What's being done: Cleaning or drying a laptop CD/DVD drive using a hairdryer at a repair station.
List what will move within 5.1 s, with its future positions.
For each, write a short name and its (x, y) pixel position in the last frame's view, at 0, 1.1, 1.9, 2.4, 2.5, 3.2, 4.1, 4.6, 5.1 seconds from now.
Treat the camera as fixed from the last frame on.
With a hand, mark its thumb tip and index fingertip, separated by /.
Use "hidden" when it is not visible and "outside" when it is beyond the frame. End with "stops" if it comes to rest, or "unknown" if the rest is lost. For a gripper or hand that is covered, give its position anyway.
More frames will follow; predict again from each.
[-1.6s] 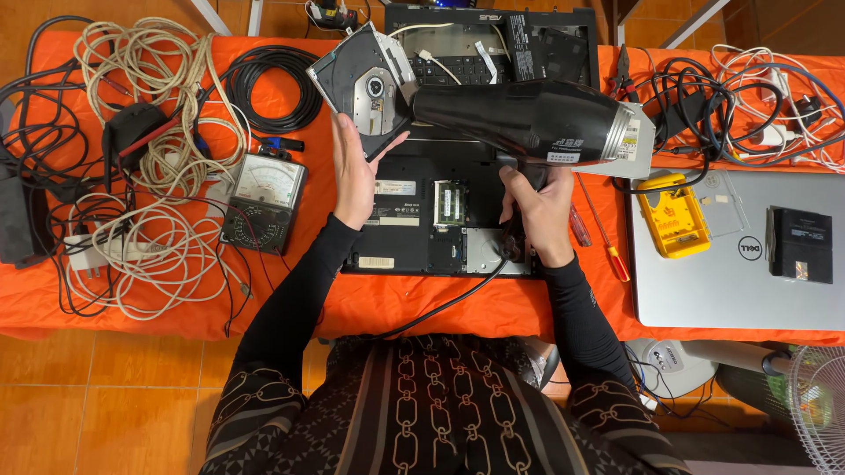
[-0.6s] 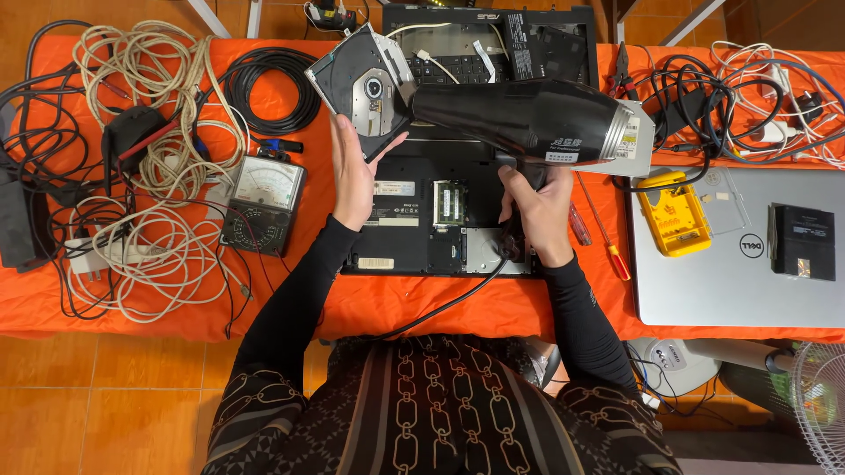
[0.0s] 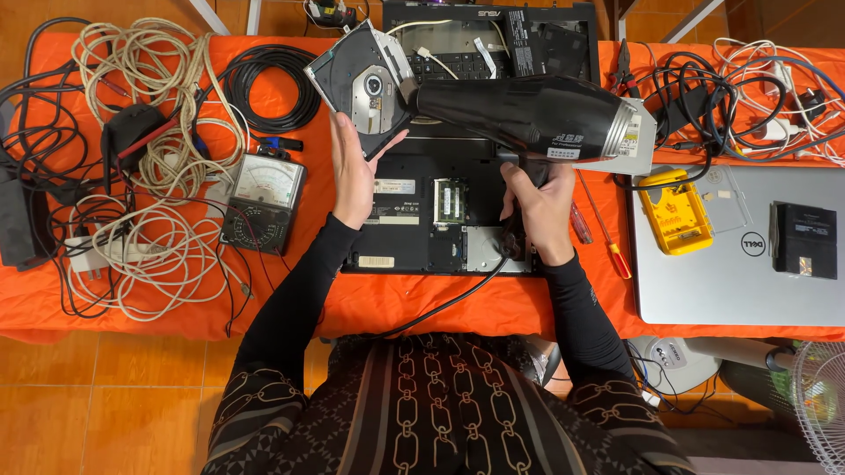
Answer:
black hairdryer: (532, 116) (532, 116) (532, 116) (521, 121) (518, 121) (510, 125) stops
left hand: (338, 117)/(359, 90) (340, 119)/(354, 92) (340, 118)/(357, 90) (340, 121)/(356, 90) (341, 121)/(355, 91) (340, 123)/(345, 92) (345, 132)/(339, 102) (350, 129)/(345, 104) (364, 126)/(364, 94)
right hand: (508, 167)/(511, 160) (506, 167)/(510, 161) (508, 165)/(509, 160) (499, 172)/(501, 165) (499, 172)/(501, 168) (493, 176)/(493, 180) stops

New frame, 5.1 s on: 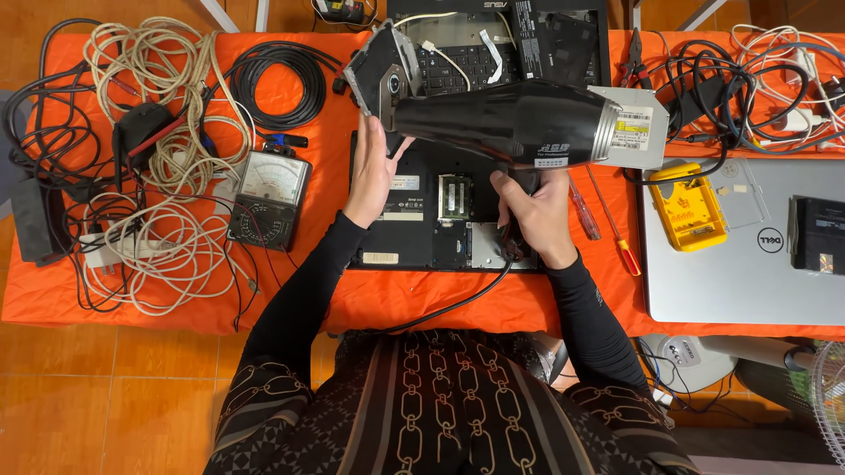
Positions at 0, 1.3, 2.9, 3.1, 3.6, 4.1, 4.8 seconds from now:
black hairdryer: (514, 124) (528, 117) (527, 118) (528, 117) (529, 116) (528, 116) (539, 114)
open laptop DVD drive: (384, 84) (400, 87) (400, 86) (402, 85) (402, 85) (401, 86) (404, 95)
left hand: (371, 123)/(371, 91) (386, 128)/(388, 94) (388, 130)/(391, 100) stops
right hand: (496, 177)/(498, 181) (507, 171)/(507, 178) (506, 171)/(506, 182) (506, 172)/(506, 183) (506, 170)/(503, 172) (506, 171)/(503, 175) (511, 166)/(512, 161)

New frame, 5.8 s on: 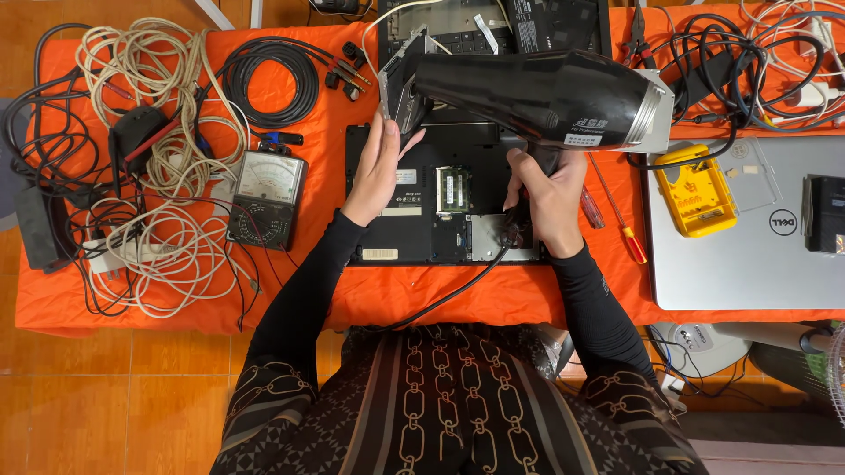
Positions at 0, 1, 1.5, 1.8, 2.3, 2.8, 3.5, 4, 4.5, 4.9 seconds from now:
black hairdryer: (541, 96) (540, 97) (541, 96) (537, 98) (536, 99) (537, 99) (540, 97) (540, 98) (574, 94) (568, 90)
open laptop DVD drive: (400, 86) (399, 84) (399, 84) (398, 83) (395, 83) (396, 83) (397, 82) (396, 82) (413, 104) (405, 101)
left hand: (389, 123)/(396, 88) (389, 123)/(396, 88) (390, 124)/(397, 88) (389, 123)/(398, 88) (389, 123)/(394, 87) (388, 123)/(394, 85) (389, 121)/(397, 85) (386, 120)/(393, 85) (379, 123)/(402, 105) (364, 120)/(379, 96)
right hand: (515, 153)/(515, 152) (513, 155)/(512, 157) (514, 156)/(514, 155) (512, 156)/(512, 155) (511, 157)/(510, 155) (512, 157)/(510, 157) (512, 157)/(513, 157) (512, 156)/(511, 160) (533, 149)/(532, 140) (531, 148)/(532, 137)

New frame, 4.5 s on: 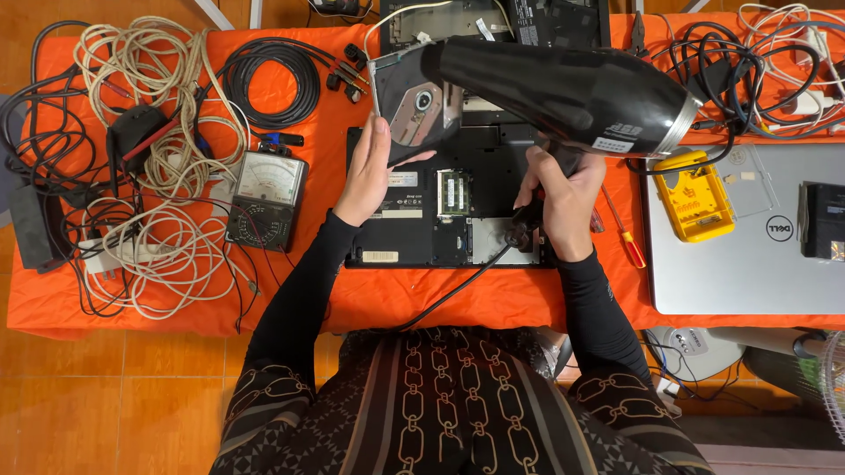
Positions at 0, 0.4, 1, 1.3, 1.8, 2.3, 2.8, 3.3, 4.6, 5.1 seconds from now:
black hairdryer: (576, 95) (566, 92) (543, 98) (534, 102) (518, 108) (492, 122) (457, 14) (335, 13) (352, 58) (352, 58)
open laptop DVD drive: (413, 103) (405, 99) (360, 72) (363, 70) (378, 71) (328, 60) (256, 60) (225, 93) (507, 141) (519, 144)
left hand: (379, 121)/(402, 104) (365, 118)/(379, 94) (334, 113)/(341, 77) (342, 115)/(345, 75) (360, 115)/(363, 77) (306, 107)/(308, 67) (278, 116)/(255, 102) (242, 140)/(238, 131) (468, 163)/(472, 126) (513, 173)/(502, 127)
right hand: (534, 150)/(533, 140) (533, 148)/(534, 138) (520, 154)/(525, 148) (519, 158)/(523, 145) (507, 163)/(508, 156) (497, 173)/(501, 171) (468, 76)/(465, 74) (345, 54)/(355, 69) (547, 166)/(530, 155) (549, 175)/(543, 157)

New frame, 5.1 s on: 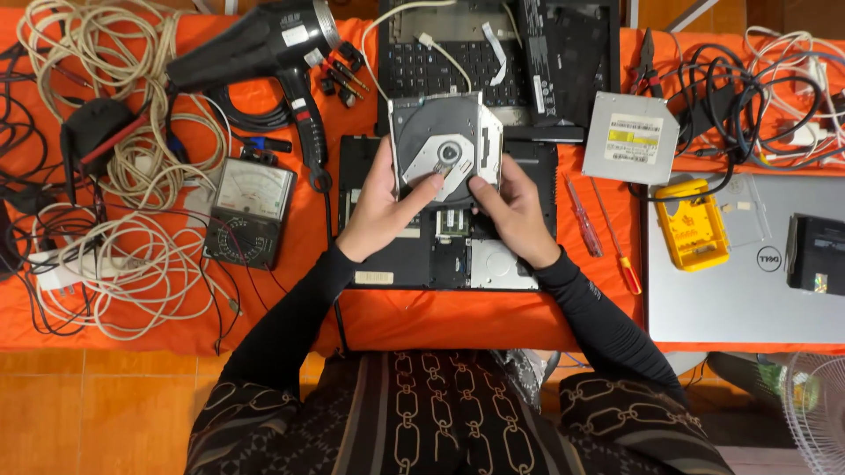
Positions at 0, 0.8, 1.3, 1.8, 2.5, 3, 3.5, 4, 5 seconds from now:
left hand: (435, 179)/(426, 134) (439, 191)/(426, 150) (438, 191)/(427, 154) (438, 191)/(428, 154) (438, 191)/(427, 150) (439, 190)/(426, 149) (438, 192)/(426, 144) (436, 199)/(426, 142) (433, 201)/(423, 144)
right hand: (475, 182)/(471, 163) (472, 197)/(469, 175) (471, 197)/(468, 179) (471, 197)/(468, 180) (470, 197)/(467, 183) (471, 195)/(467, 177) (471, 195)/(467, 172) (474, 192)/(470, 168) (473, 191)/(473, 167)

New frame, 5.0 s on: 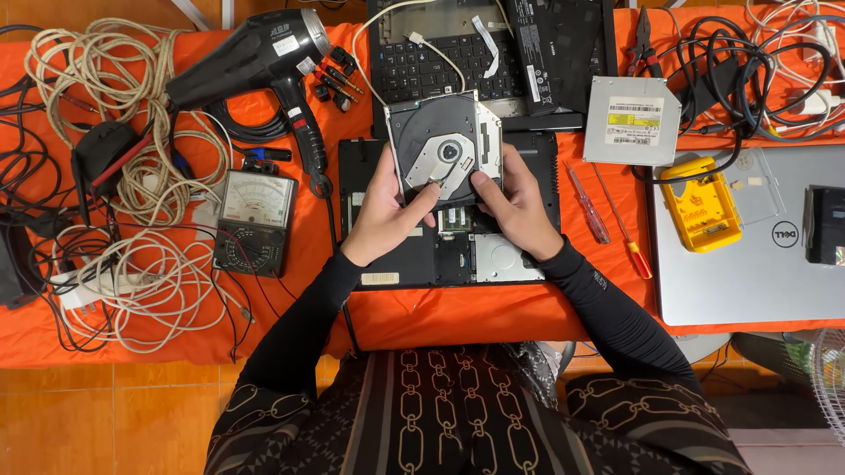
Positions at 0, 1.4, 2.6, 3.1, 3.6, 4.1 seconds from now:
open laptop DVD drive: (442, 148) (442, 152) (441, 152) (434, 160) (395, 128) (397, 121)
left hand: (436, 190)/(422, 132) (437, 193)/(421, 130) (435, 195)/(416, 129) (437, 183)/(424, 145) (384, 153)/(368, 114) (361, 147)/(371, 119)
right hand: (476, 176)/(476, 152) (476, 180)/(474, 153) (476, 179)/(476, 154) (471, 187)/(471, 160) (515, 134)/(530, 83) (583, 111)/(679, 71)

